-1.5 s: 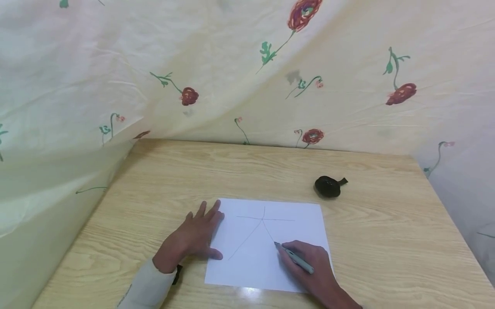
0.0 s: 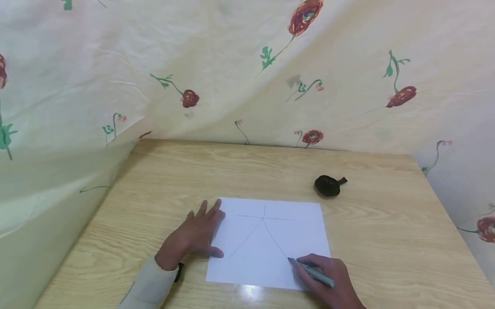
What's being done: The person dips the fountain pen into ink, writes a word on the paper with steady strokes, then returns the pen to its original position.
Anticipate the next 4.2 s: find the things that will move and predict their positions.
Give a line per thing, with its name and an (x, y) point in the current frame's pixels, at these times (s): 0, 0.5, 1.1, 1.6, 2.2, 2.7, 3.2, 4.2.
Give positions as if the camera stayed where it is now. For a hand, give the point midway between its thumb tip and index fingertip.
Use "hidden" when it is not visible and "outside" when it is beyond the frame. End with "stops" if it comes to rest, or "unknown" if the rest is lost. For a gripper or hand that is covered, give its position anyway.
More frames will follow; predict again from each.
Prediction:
grey-green fountain pen: (312, 272) (316, 268) (338, 242) (356, 228) (361, 206) (360, 193) (353, 193) (350, 201)
right hand: (304, 266) (305, 259) (332, 232) (351, 220) (366, 200) (367, 191) (361, 191) (361, 205)

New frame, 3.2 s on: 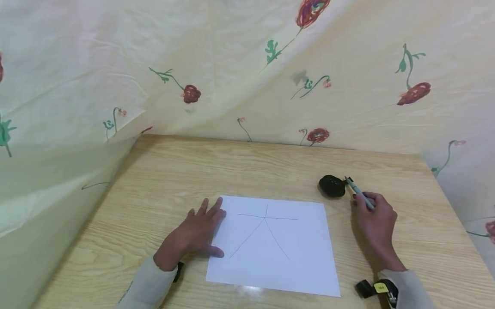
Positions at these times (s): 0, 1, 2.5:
grey-green fountain pen: (360, 194) (356, 203) (352, 203)
right hand: (368, 193) (368, 207) (363, 212)

